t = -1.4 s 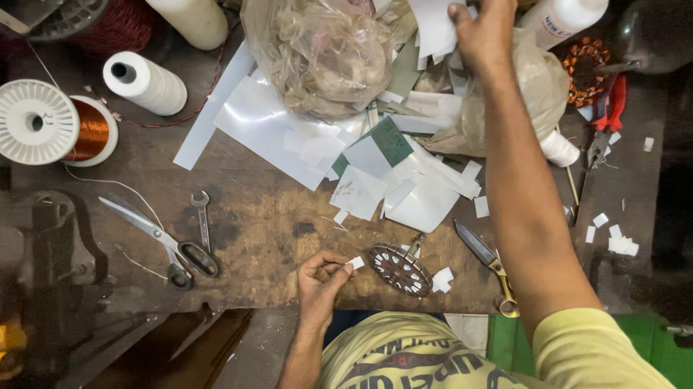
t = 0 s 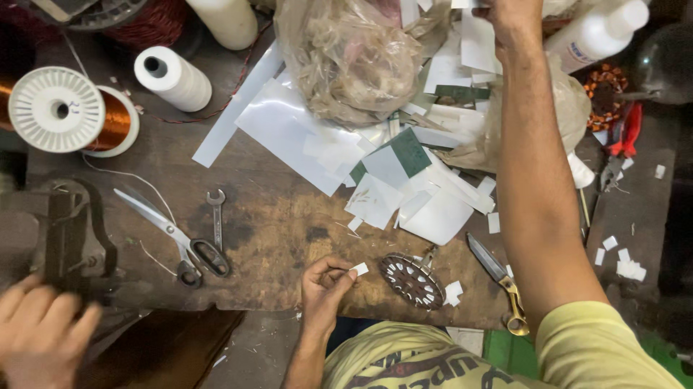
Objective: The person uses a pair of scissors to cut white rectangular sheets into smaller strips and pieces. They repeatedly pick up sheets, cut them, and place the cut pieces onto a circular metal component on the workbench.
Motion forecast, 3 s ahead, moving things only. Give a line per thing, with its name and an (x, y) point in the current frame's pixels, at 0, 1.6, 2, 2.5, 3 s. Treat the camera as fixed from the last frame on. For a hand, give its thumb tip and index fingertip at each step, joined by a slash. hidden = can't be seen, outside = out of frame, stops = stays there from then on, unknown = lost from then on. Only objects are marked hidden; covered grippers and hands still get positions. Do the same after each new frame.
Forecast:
right hand: outside (416, 11)/outside (450, 17)/(456, 9) (469, 21)/(472, 17) unknown

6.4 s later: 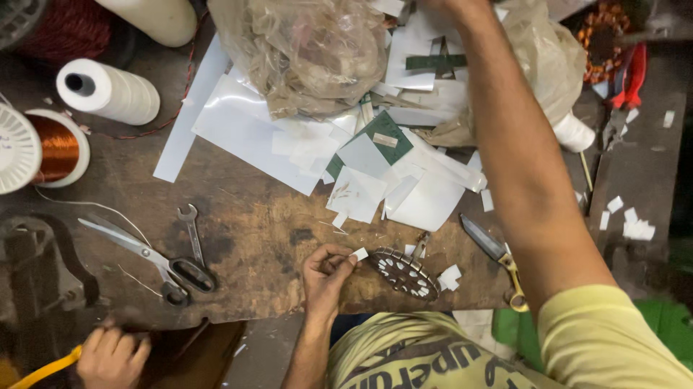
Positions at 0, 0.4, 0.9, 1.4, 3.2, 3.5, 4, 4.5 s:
small white paper piece: (361, 254) (360, 252) (356, 256) (358, 255) (325, 296) (325, 291) (363, 288) (339, 294)
bunch of white rectangular sheets: hidden hidden hidden hidden outside outside (463, 18) (437, 9)
left hand: (352, 256)/(350, 253) (352, 256)/(348, 253) (349, 259)/(347, 255) (349, 257)/(348, 252) (319, 299)/(314, 296) (318, 296)/(314, 291) (353, 293)/(351, 287) (332, 298)/(329, 293)

